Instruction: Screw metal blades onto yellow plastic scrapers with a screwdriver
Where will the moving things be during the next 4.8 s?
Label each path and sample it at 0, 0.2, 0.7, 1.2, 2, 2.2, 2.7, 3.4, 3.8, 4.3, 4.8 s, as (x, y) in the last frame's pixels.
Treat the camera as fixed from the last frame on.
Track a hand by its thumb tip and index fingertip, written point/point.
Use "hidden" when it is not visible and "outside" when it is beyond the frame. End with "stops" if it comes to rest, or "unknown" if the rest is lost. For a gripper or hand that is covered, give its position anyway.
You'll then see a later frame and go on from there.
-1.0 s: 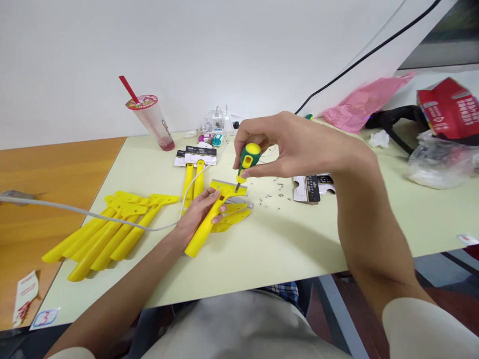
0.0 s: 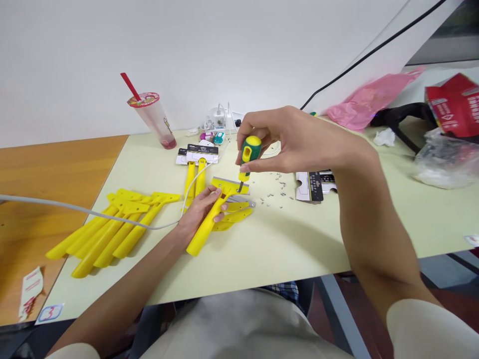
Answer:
green and yellow screwdriver: (248, 159) (248, 157) (247, 155) (242, 155) (242, 155) (240, 156) (239, 156) (235, 157) (236, 158) (235, 158) (240, 153)
right hand: (242, 168)/(240, 153) (242, 168)/(237, 151) (238, 170)/(233, 146) (234, 168)/(232, 150) (236, 167)/(236, 150) (234, 166)/(235, 151) (231, 171)/(230, 153) (226, 173)/(223, 154) (227, 172)/(227, 153) (236, 164)/(209, 145) (228, 163)/(228, 156)

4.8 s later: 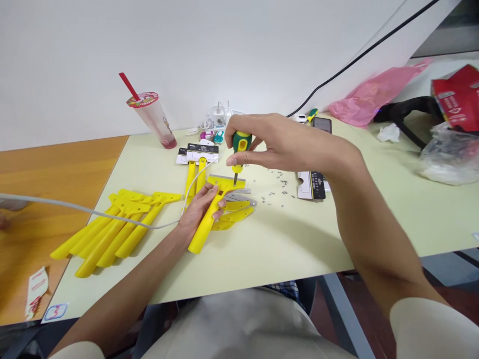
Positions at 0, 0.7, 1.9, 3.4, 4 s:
right hand: (227, 161)/(228, 154) (247, 165)/(222, 158) (239, 172)/(218, 164) (230, 172)/(221, 157) (230, 172)/(224, 162)

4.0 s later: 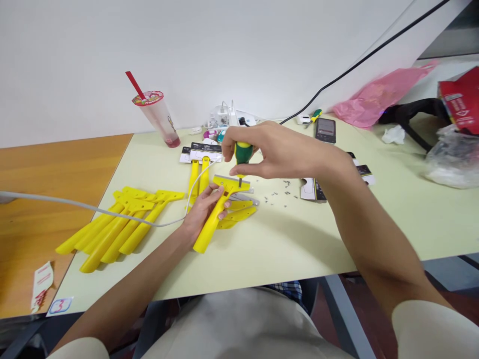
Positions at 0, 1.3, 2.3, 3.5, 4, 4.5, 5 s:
green and yellow screwdriver: (242, 159) (232, 155) (224, 158) (223, 157) (223, 156) (291, 86) (329, 171)
yellow scraper with blade: (218, 209) (215, 210) (214, 210) (214, 210) (214, 210) (207, 204) (202, 206)
left hand: (227, 186)/(219, 189) (223, 184)/(216, 188) (221, 185)/(215, 185) (226, 191)/(214, 186) (225, 188)/(213, 185) (215, 183)/(207, 180) (206, 187)/(206, 179)
right hand: (234, 171)/(229, 161) (221, 166)/(216, 153) (216, 177)/(204, 148) (214, 174)/(200, 148) (216, 172)/(199, 148) (274, 98)/(273, 71) (311, 177)/(326, 176)

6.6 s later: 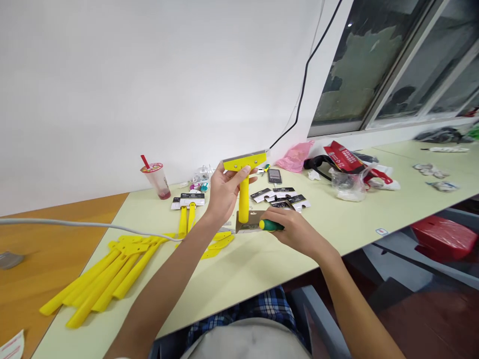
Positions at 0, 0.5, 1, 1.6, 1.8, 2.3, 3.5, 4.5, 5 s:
green and yellow screwdriver: (271, 225) (272, 223) (272, 224) (274, 229) (277, 227) (296, 221) (274, 215) (261, 213) (250, 233)
yellow scraper with blade: (244, 184) (250, 195) (237, 191) (246, 203) (249, 211) (252, 212) (248, 203) (239, 201) (231, 217)
black and white packaging card: (250, 221) (251, 229) (244, 228) (244, 217) (251, 206) (262, 192) (234, 212) (223, 193) (221, 198)
left hand: (256, 166)/(241, 161) (263, 179)/(245, 183) (244, 170)/(224, 176) (254, 180)/(237, 184) (262, 193)/(247, 193) (263, 197)/(249, 198) (215, 163)/(233, 188) (239, 180)/(232, 178) (236, 181)/(234, 185)
right hand: (270, 224)/(262, 226) (271, 222)/(261, 223) (269, 223)/(262, 225) (270, 223)/(263, 227) (277, 218)/(264, 219) (276, 205)/(288, 196) (262, 212)/(257, 204) (253, 214)/(251, 202) (230, 246)/(241, 241)

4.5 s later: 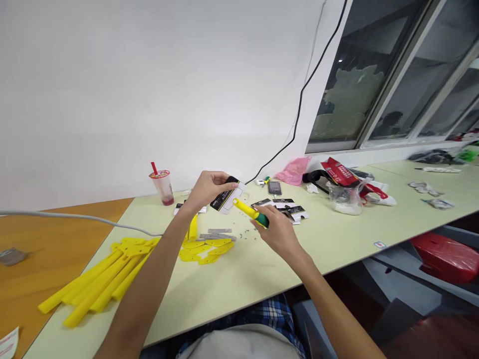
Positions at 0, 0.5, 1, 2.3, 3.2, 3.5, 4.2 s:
green and yellow screwdriver: (261, 219) (251, 236) (253, 233) (216, 219) (237, 210) (245, 212) (247, 211)
yellow scraper with blade: (241, 205) (233, 219) (231, 225) (207, 216) (201, 220) stops
black and white packaging card: (228, 195) (225, 200) (220, 210) (202, 205) stops
yellow scraper body: (107, 276) (107, 276) (107, 276) (107, 276) (107, 276) (107, 276) (123, 289)
left hand: (242, 185)/(236, 184) (239, 186)/(237, 190) (235, 196)/(234, 196) (194, 208)/(201, 203) (179, 275)/(186, 267) (122, 271)/(111, 267) (129, 279)/(131, 277)
right hand: (254, 220)/(252, 209) (231, 247)/(242, 244) (233, 242)/(243, 245) (203, 234)/(212, 224) (222, 210)/(231, 213) (241, 194)/(243, 204) (245, 195)/(246, 205)

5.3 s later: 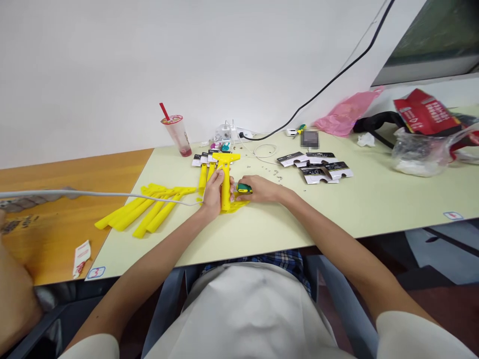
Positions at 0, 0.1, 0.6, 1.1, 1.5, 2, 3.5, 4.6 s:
green and yellow screwdriver: (245, 188) (244, 188) (253, 170) (257, 168) (251, 175) (252, 174) (260, 163) (258, 167)
yellow scraper body: (225, 178) (225, 180) (223, 181) (220, 183) (220, 183) (223, 184) (225, 186) (235, 197)
yellow plastic clamp plate: hidden hidden (242, 169) (244, 167) (239, 176) (235, 177) (241, 186) (248, 201)
left hand: (227, 168)/(227, 172) (228, 169)/(228, 174) (226, 170)/(224, 175) (232, 169)/(232, 172) (235, 171)/(228, 171) (236, 171)/(235, 173) (233, 175)/(243, 178) (248, 185)/(253, 195)
right hand: (238, 200)/(243, 193) (237, 200)/(243, 193) (242, 172)/(241, 166) (239, 171)/(240, 166) (237, 184)/(234, 175) (240, 182)/(236, 176) (245, 164)/(256, 170) (240, 171)/(247, 172)

